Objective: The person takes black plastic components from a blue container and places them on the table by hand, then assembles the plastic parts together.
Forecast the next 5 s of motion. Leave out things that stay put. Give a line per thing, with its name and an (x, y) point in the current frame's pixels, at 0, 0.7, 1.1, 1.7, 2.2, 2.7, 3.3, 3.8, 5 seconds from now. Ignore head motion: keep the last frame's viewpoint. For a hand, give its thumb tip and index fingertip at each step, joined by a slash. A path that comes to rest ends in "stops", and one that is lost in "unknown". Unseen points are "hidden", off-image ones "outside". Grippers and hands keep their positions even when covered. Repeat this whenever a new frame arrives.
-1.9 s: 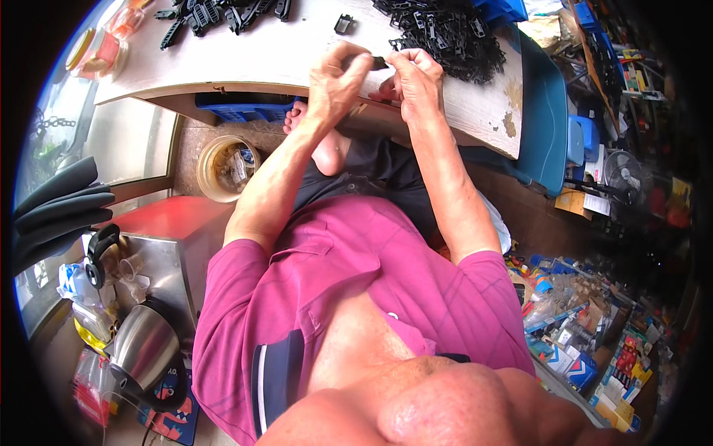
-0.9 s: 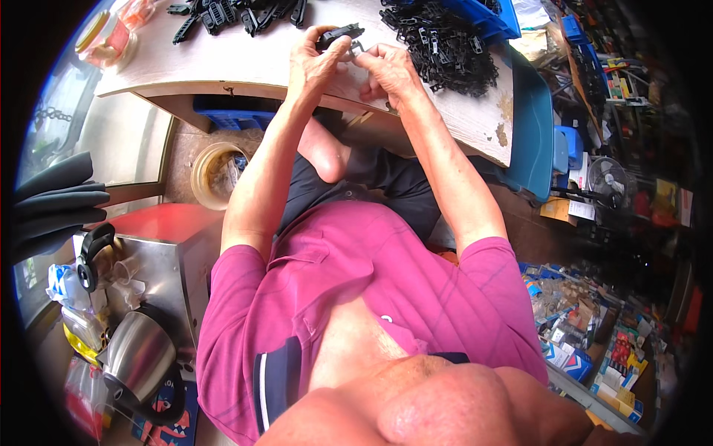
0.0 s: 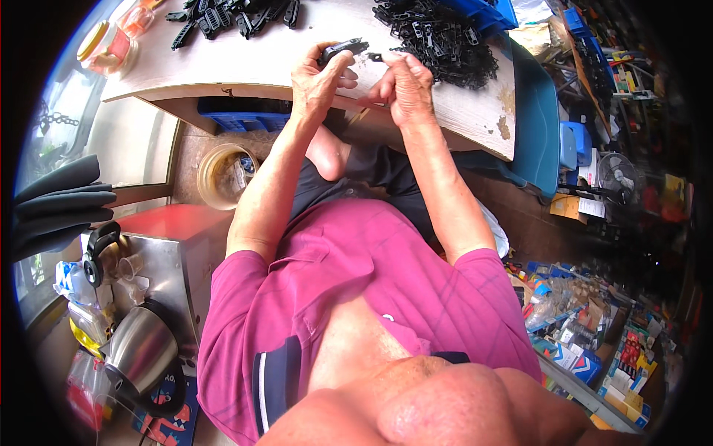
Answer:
long black plastic body: (343, 49) (361, 69) (359, 70) (369, 74) (379, 74) (438, 74) hidden hidden hidden
small black plastic clip: hidden hidden hidden hidden hidden hidden (376, 11) (378, 20) (381, 41)
left hand: (348, 53)/(343, 45) (362, 78)/(363, 68) (363, 78)/(364, 70) (367, 67)/(364, 71) (373, 64)/(372, 69) (359, 5)/outside (363, 8)/(359, 14) (365, 15)/(363, 21) (381, 33)/(384, 37)
right hand: (388, 56)/(385, 66) (377, 64)/(374, 58) (378, 68)/(374, 61) (373, 70)/(370, 63) (390, 62)/(376, 76) (451, 72)/(446, 100) (513, 95)/(501, 100) (451, 65)/(446, 72) (425, 57)/(421, 59)

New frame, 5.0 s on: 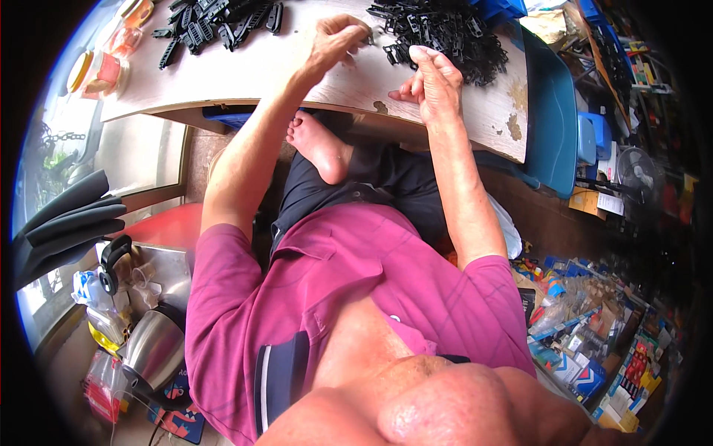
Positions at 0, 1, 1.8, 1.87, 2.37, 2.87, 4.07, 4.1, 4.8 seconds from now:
long black plastic body: (275, 17) (275, 17) (297, 25) (305, 29) (328, 50) (360, 70) (362, 74) (358, 69) (333, 62)
small black plastic clip: (365, 37) (373, 67) (377, 68) (379, 67) (391, 62) (378, 65) hidden hidden hidden
left hand: (363, 29)/(369, 32) (343, 40)/(326, 36) (290, 27)/(282, 30) (302, 32)/(291, 33) (330, 57)/(321, 45) (366, 76)/(363, 62) (360, 62)/(354, 62) (359, 60)/(352, 59) (353, 8)/(354, 5)
right hand: (414, 51)/(411, 52) (384, 62)/(385, 68) (390, 61)/(392, 70) (391, 61)/(392, 71) (403, 59)/(401, 66) (394, 60)/(395, 68) (375, 68)/(382, 73) stops

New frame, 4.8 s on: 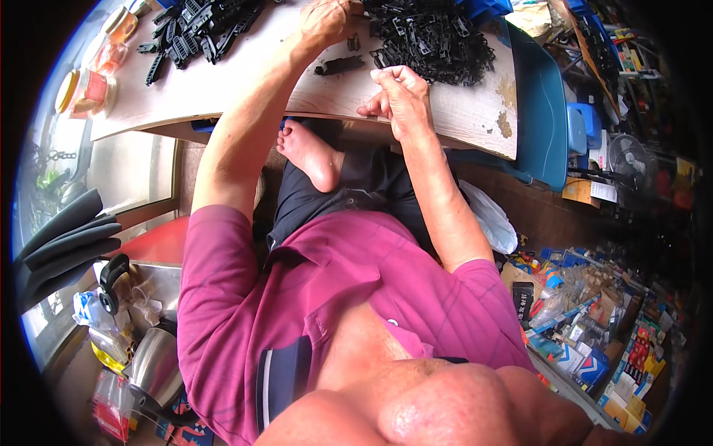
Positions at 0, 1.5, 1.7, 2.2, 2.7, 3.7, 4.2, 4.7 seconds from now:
long black plastic body: (340, 66) (340, 66) (340, 66) (341, 67) (357, 82) stops
small black plastic clip: (355, 8) (373, 78) (374, 79) (387, 75) (379, 75) stops
left hand: (349, 13)/(349, 10) (367, 74)/(359, 66) (344, 69)/(328, 49) (353, 74)/(349, 59) (367, 87)/(364, 69) stops
right hand: (375, 71)/(378, 76) (379, 74)/(376, 87) (391, 75)/(385, 83) (406, 68)/(404, 80) (392, 65)/(395, 75) stops

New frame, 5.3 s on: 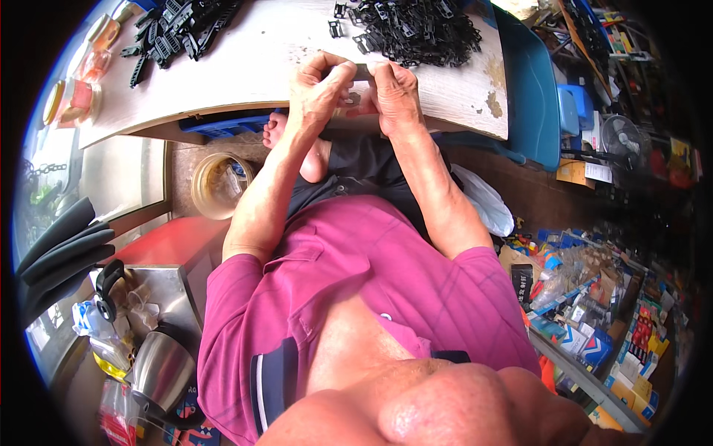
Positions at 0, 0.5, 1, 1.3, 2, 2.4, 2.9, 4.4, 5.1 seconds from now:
long black plastic body: (362, 72) (469, 60) hidden hidden hidden hidden hidden hidden hidden
small black plastic clip: (335, 29) (340, 31) (333, 29) (341, 36) (359, 62) (364, 61) (368, 45) hidden hidden
long black plastic body: hidden hidden hidden hidden hidden (262, 15) (325, 48) (342, 58) (328, 61)
left hand: (350, 65)/(351, 68) (345, 42)/(338, 28) (332, 38)/(325, 32) (334, 40)/(329, 39) (242, 15)/(224, 4) (263, 24)/(253, 17) (334, 55)/(327, 42) (338, 62)/(334, 53) (293, 7)/outside
right hand: (372, 60)/(364, 76) (483, 61)/(473, 84) (451, 55)/(445, 60) (393, 49)/(391, 52) (368, 53)/(368, 60) (374, 52)/(375, 61) (385, 41)/(381, 48) (365, 61)/(368, 64) (458, 65)/(457, 76)

